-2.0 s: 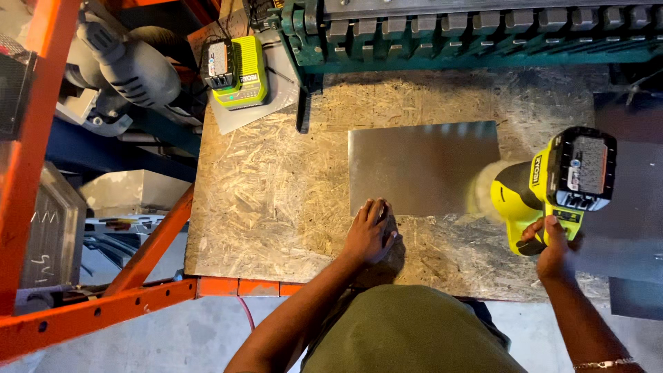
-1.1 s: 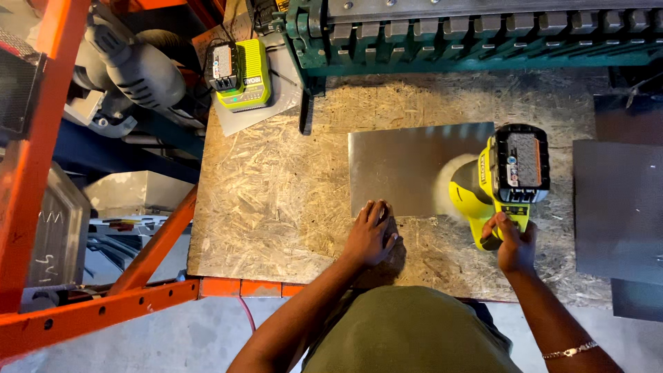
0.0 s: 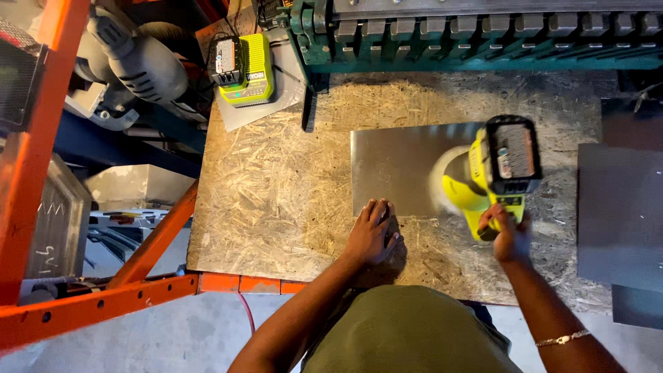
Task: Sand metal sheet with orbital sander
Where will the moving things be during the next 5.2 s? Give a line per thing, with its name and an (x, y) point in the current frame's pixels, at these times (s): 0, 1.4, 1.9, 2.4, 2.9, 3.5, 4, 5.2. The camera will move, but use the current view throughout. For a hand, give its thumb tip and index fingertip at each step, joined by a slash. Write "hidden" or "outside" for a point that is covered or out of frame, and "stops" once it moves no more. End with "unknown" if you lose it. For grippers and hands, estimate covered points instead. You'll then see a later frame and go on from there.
yellow-green cordless orbital sander: (490, 174) (473, 138) (495, 146) (524, 174) (516, 180) (454, 177) (450, 161) (374, 143)
right hand: (497, 202)/(498, 213) (477, 158)/(470, 172) (499, 168)/(493, 185) (528, 204)/(517, 219) (521, 210)/(509, 225) (459, 205)/(465, 215) (457, 184)/(456, 203) (376, 164)/(388, 189)

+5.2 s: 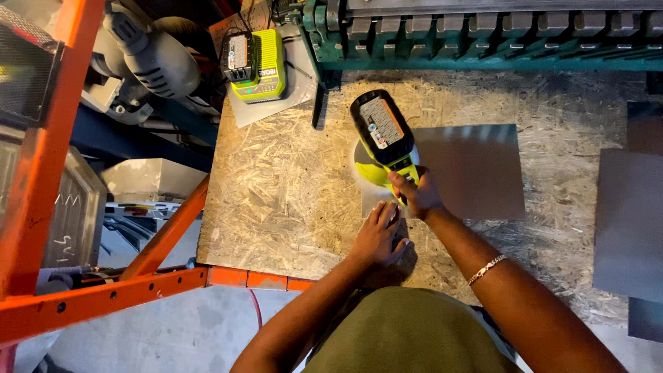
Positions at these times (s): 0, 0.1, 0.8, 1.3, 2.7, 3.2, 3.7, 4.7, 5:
yellow-green cordless orbital sander: (384, 145) (382, 147) (439, 141) (501, 141) (420, 154) (412, 152) (394, 150) (471, 143) (500, 151)
right hand: (386, 166)/(397, 192) (385, 172)/(397, 197) (443, 168)/(451, 172) (501, 159)/(491, 182) (422, 175)/(428, 194) (413, 173)/(417, 194) (396, 173)/(405, 199) (483, 166)/(476, 179) (506, 170)/(500, 191)

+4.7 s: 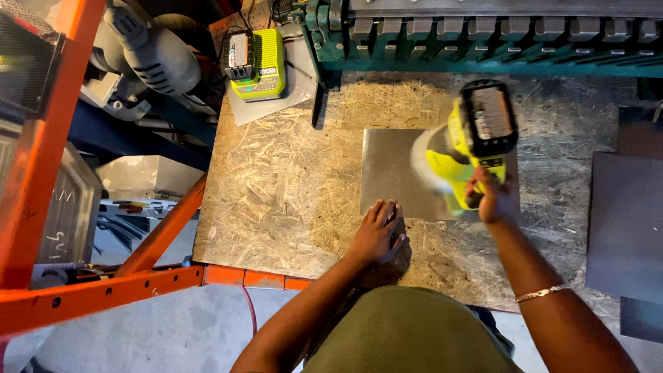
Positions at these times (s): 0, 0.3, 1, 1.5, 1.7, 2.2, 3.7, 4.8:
yellow-green cordless orbital sander: (469, 144) (497, 152) (474, 170) (509, 142) (487, 139) (427, 144) (496, 173) (422, 151)
right hand: (481, 166)/(474, 179) (504, 171)/(497, 191) (478, 193)/(482, 202) (512, 160)/(503, 178) (493, 153)/(494, 167) (427, 165)/(431, 178) (495, 199)/(489, 220) (418, 170)/(421, 193)

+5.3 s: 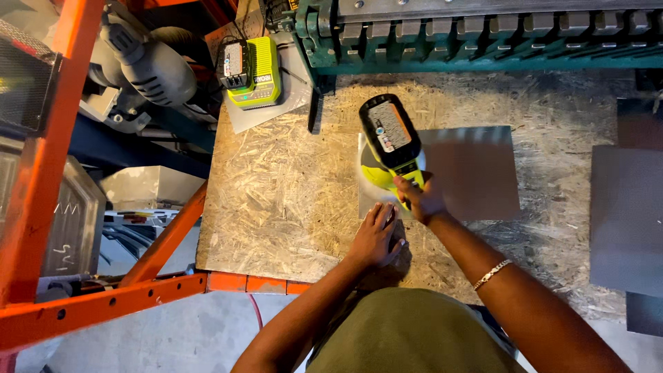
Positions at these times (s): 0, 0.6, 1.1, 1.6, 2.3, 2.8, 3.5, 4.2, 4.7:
yellow-green cordless orbital sander: (391, 148) (392, 139) (411, 132) (374, 141) (443, 126) (512, 129) (521, 140) (406, 136) (388, 148)
right hand: (392, 173)/(402, 196) (392, 163)/(402, 188) (410, 149)/(419, 169) (372, 163)/(387, 192) (457, 152)/(449, 161) (514, 150)/(512, 159) (517, 163)/(506, 183) (405, 155)/(409, 173) (391, 172)/(399, 196)

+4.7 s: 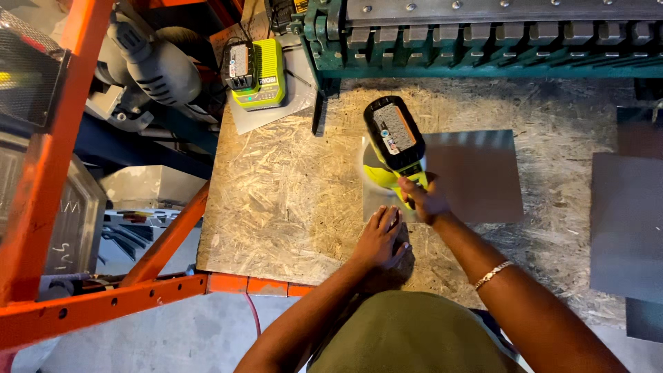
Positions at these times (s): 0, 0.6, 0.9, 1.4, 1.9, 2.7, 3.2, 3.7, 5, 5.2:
yellow-green cordless orbital sander: (395, 150) (460, 138) (491, 142) (525, 166) (505, 169) (412, 138) (377, 151) (418, 147) (506, 176) (537, 187)
right hand: (397, 174)/(404, 198) (462, 161)/(465, 175) (496, 162)/(488, 180) (522, 192)/(516, 206) (505, 190)/(491, 211) (408, 158)/(410, 181) (377, 176)/(389, 200) (419, 170)/(429, 176) (511, 206)/(506, 221) (535, 216)/(522, 236)

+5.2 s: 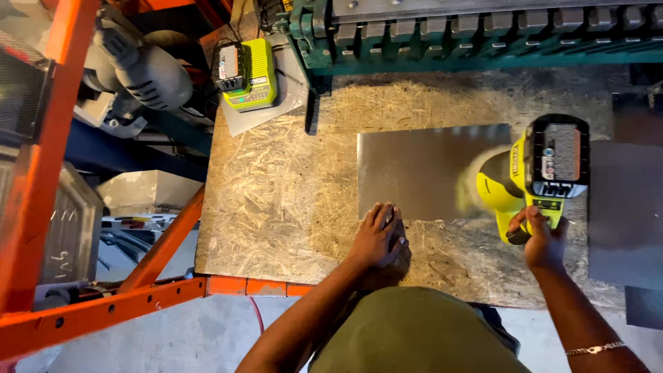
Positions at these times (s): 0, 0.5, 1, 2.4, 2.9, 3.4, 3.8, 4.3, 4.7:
yellow-green cordless orbital sander: (531, 177) (506, 181) (448, 168) (401, 156) (371, 160) (369, 160) (364, 164) (428, 151) (495, 142)
left hand: (401, 240)/(397, 209) (403, 240)/(397, 210) (404, 240)/(398, 211) (403, 251)/(394, 218) (403, 251)/(395, 220) (403, 252)/(396, 220) (402, 252)/(394, 226) (403, 250)/(396, 218) (405, 248)/(394, 216)
right hand: (531, 206)/(518, 227) (512, 212)/(504, 225) (447, 196)/(458, 200) (400, 179)/(409, 202) (373, 189)/(388, 199) (375, 184)/(386, 209) (370, 193)/(385, 200) (439, 179)/(459, 175) (503, 166)/(497, 182)

